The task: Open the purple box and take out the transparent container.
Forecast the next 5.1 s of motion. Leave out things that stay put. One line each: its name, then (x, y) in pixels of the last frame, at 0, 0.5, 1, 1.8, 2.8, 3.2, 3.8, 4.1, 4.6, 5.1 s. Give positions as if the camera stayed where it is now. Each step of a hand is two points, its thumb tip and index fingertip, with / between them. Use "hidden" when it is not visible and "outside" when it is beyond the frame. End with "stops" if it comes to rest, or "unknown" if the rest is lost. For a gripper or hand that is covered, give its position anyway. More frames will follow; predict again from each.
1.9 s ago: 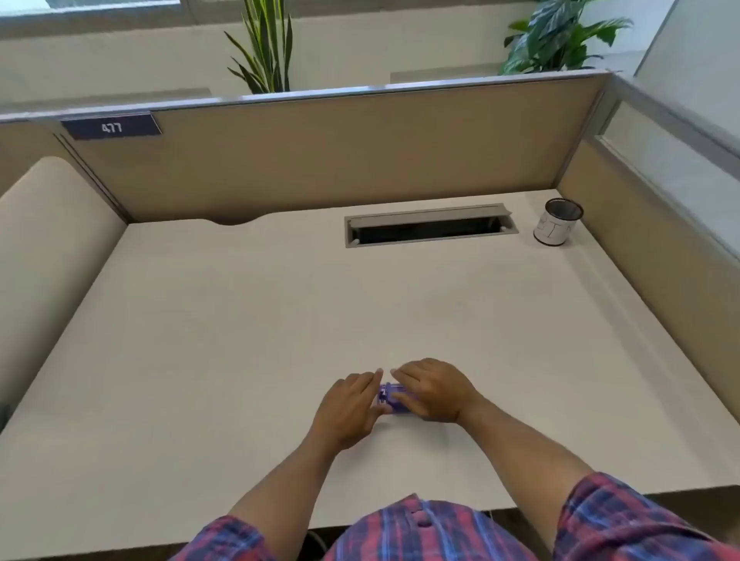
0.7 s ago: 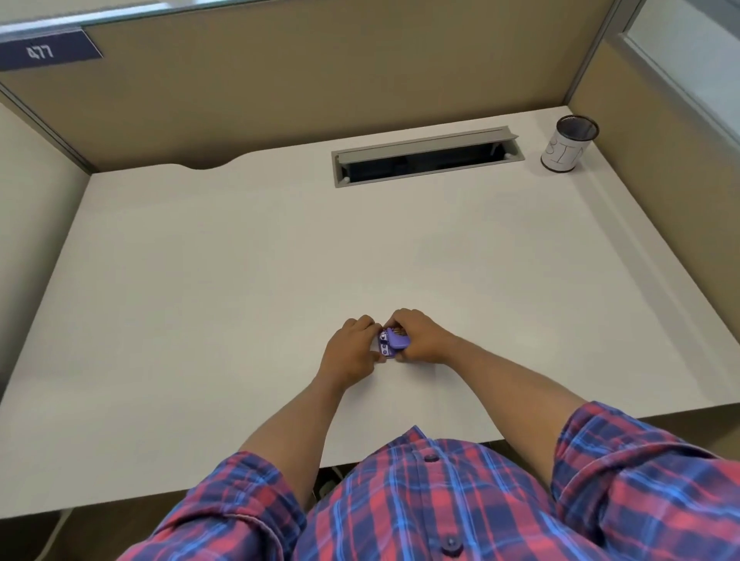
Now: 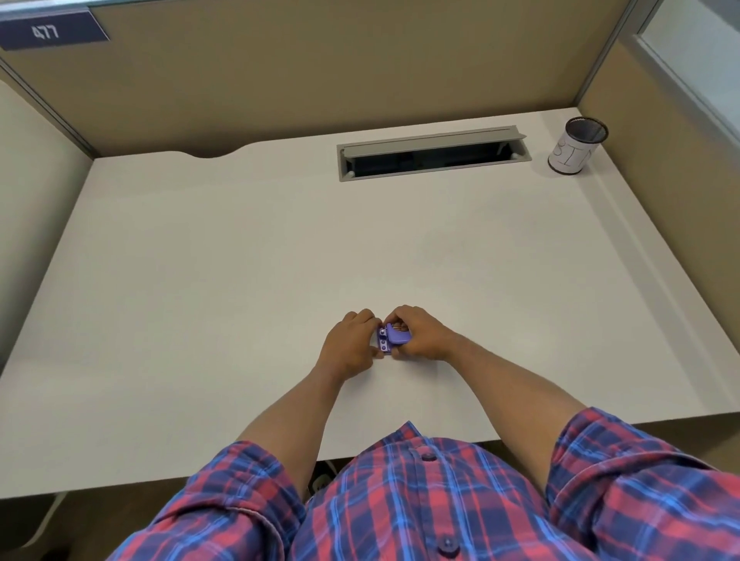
purple box-shaped hole punch: (398, 337) (398, 336) (398, 337) (384, 321) (392, 312) (389, 303) stops
left hand: (381, 353)/(379, 330) (381, 354)/(378, 330) (382, 353)/(378, 330) (362, 304)/(389, 315) (368, 298)/(388, 309) (365, 294)/(384, 303) (362, 288)/(382, 295) stops
right hand: (395, 352)/(391, 328) (395, 352)/(390, 329) (395, 352)/(390, 329) (377, 336)/(372, 313) (411, 295)/(408, 304) (414, 284)/(403, 294) (416, 294)/(402, 295) (416, 292)/(409, 276) (382, 309)/(380, 288) (403, 301)/(383, 290)

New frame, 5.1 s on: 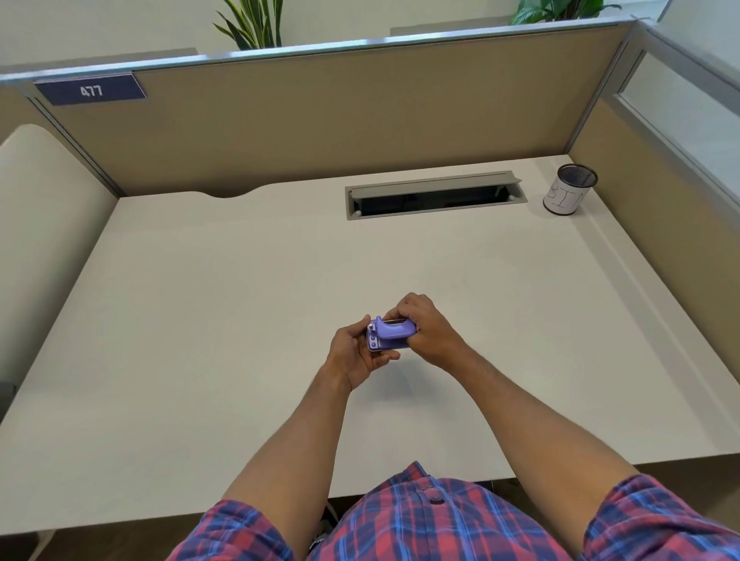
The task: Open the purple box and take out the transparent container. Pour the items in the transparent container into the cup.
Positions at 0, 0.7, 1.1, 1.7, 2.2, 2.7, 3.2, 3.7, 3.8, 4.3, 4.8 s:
purple box-shaped hole punch: (393, 333) (395, 328) (398, 325) (423, 292) (461, 336) (462, 347) (458, 353) (450, 358) (448, 358) (457, 370) (457, 370)
transparent plastic container: hidden hidden hidden (395, 327) (389, 326) (384, 323) (384, 323) (395, 319) (395, 319) (424, 308) (480, 274)
left hand: (371, 321)/(392, 330) (370, 314)/(393, 324) (380, 322)/(396, 322) (369, 321)/(382, 325) (364, 319)/(376, 324) (361, 317)/(372, 323) (361, 317)/(372, 321) (372, 312)/(383, 317) (372, 312)/(384, 317) (399, 299)/(412, 306) (457, 263)/(469, 273)
right hand: (408, 334)/(388, 323) (406, 327)/(393, 318) (409, 327)/(395, 317) (427, 282)/(424, 284) (473, 342)/(477, 341) (472, 357)/(481, 351) (469, 369)/(479, 350) (457, 372)/(466, 333) (457, 375)/(460, 332) (462, 304)/(449, 312) (498, 282)/(492, 288)

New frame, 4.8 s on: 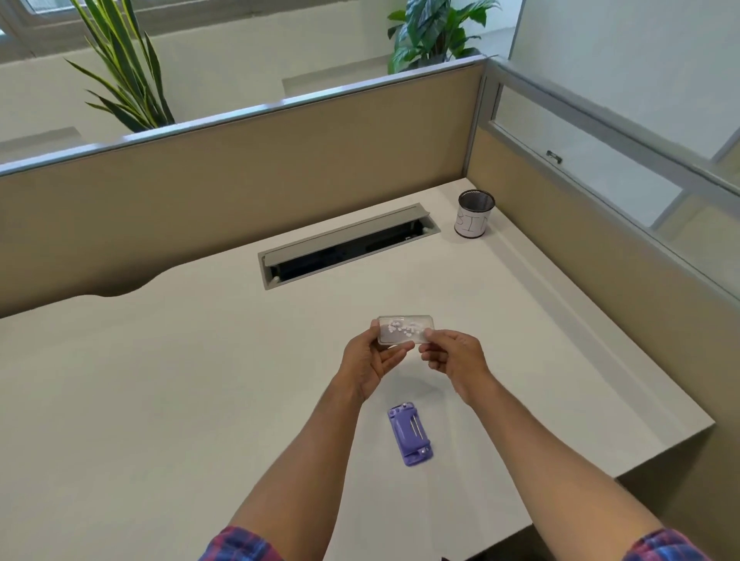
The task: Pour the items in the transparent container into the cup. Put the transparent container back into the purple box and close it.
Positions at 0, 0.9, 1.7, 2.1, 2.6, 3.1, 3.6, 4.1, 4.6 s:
purple box-shaped hole punch: (409, 434) (409, 434) (409, 434) (409, 434) (409, 434) (409, 434) (409, 434) (409, 434) (403, 419)
transparent plastic container: (406, 330) (494, 196) (483, 191) (482, 197) (495, 200) (453, 261) (386, 351) (339, 398) (323, 421)
left hand: (380, 324)/(396, 330) (453, 214)/(453, 212) (474, 234)/(467, 203) (479, 233)/(466, 202) (491, 229)/(472, 200) (448, 280)/(430, 251) (383, 372)/(361, 339) (346, 420)/(324, 388) (327, 445)/(309, 412)
right hand: (425, 334)/(421, 343) (505, 207)/(501, 208) (503, 203)/(502, 202) (502, 203)/(501, 204) (510, 203)/(509, 215) (469, 263)/(470, 273) (403, 361)/(405, 372) (368, 397)/(375, 412) (390, 440)/(413, 412)

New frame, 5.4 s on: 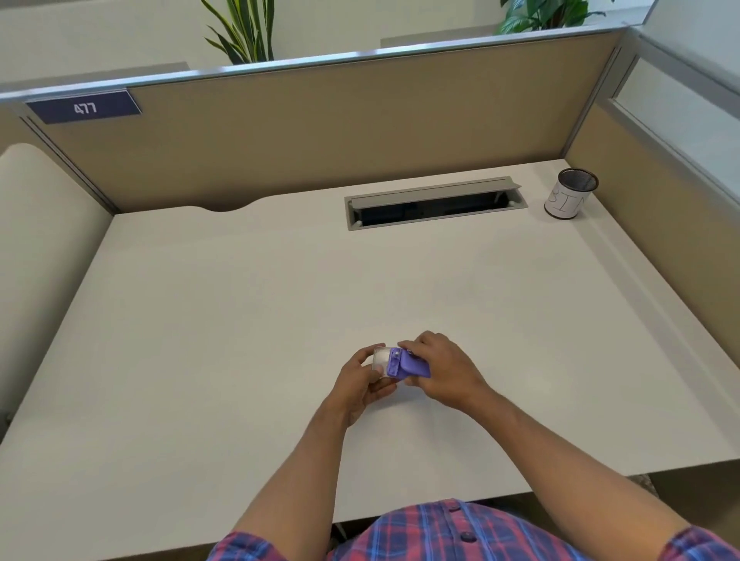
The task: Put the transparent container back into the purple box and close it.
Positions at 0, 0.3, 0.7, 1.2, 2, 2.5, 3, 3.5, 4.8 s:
purple box-shaped hole punch: (408, 364) (403, 366) (402, 359) (396, 361) (398, 349) (398, 355) (400, 357) (403, 354) (398, 362)
left hand: (378, 379)/(386, 352) (381, 368)/(391, 349) (375, 372)/(389, 354) (376, 367)/(391, 351) (375, 362)/(393, 349) (377, 364)/(393, 348) (380, 360)/(394, 346) (376, 355)/(388, 345) (372, 359)/(377, 357)
right hand: (406, 381)/(401, 346) (404, 378)/(395, 347) (402, 371)/(396, 334) (404, 370)/(389, 340) (395, 362)/(392, 329) (399, 365)/(390, 334) (402, 366)/(386, 341) (403, 367)/(406, 328) (422, 370)/(416, 362)

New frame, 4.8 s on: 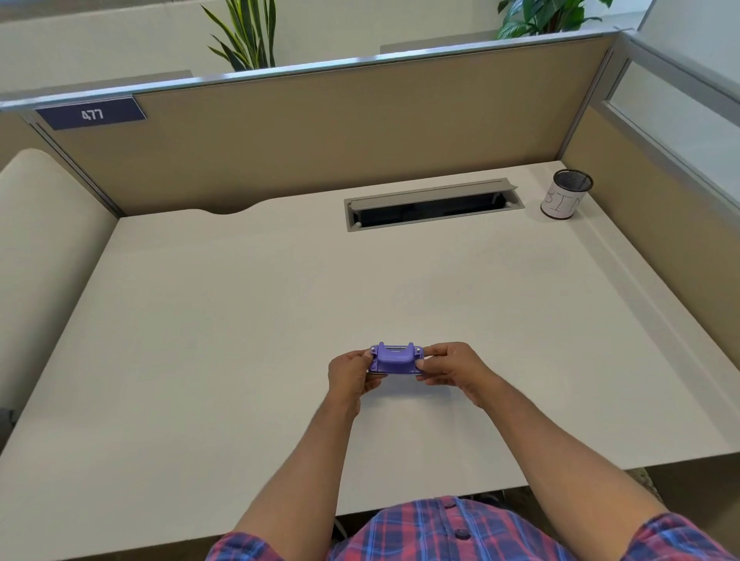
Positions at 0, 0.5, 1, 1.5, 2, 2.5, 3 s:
left hand: (370, 356)/(375, 354) (380, 362)/(387, 351) (380, 362)/(384, 357) (378, 364)/(380, 368) (371, 361)/(373, 367) (376, 385)/(374, 360) (372, 391)/(379, 374)
right hand: (419, 366)/(413, 358) (430, 360)/(425, 353) (428, 364)/(422, 350) (429, 373)/(419, 360) (423, 375)/(420, 366) (425, 377)/(424, 379) (429, 380)/(428, 384)

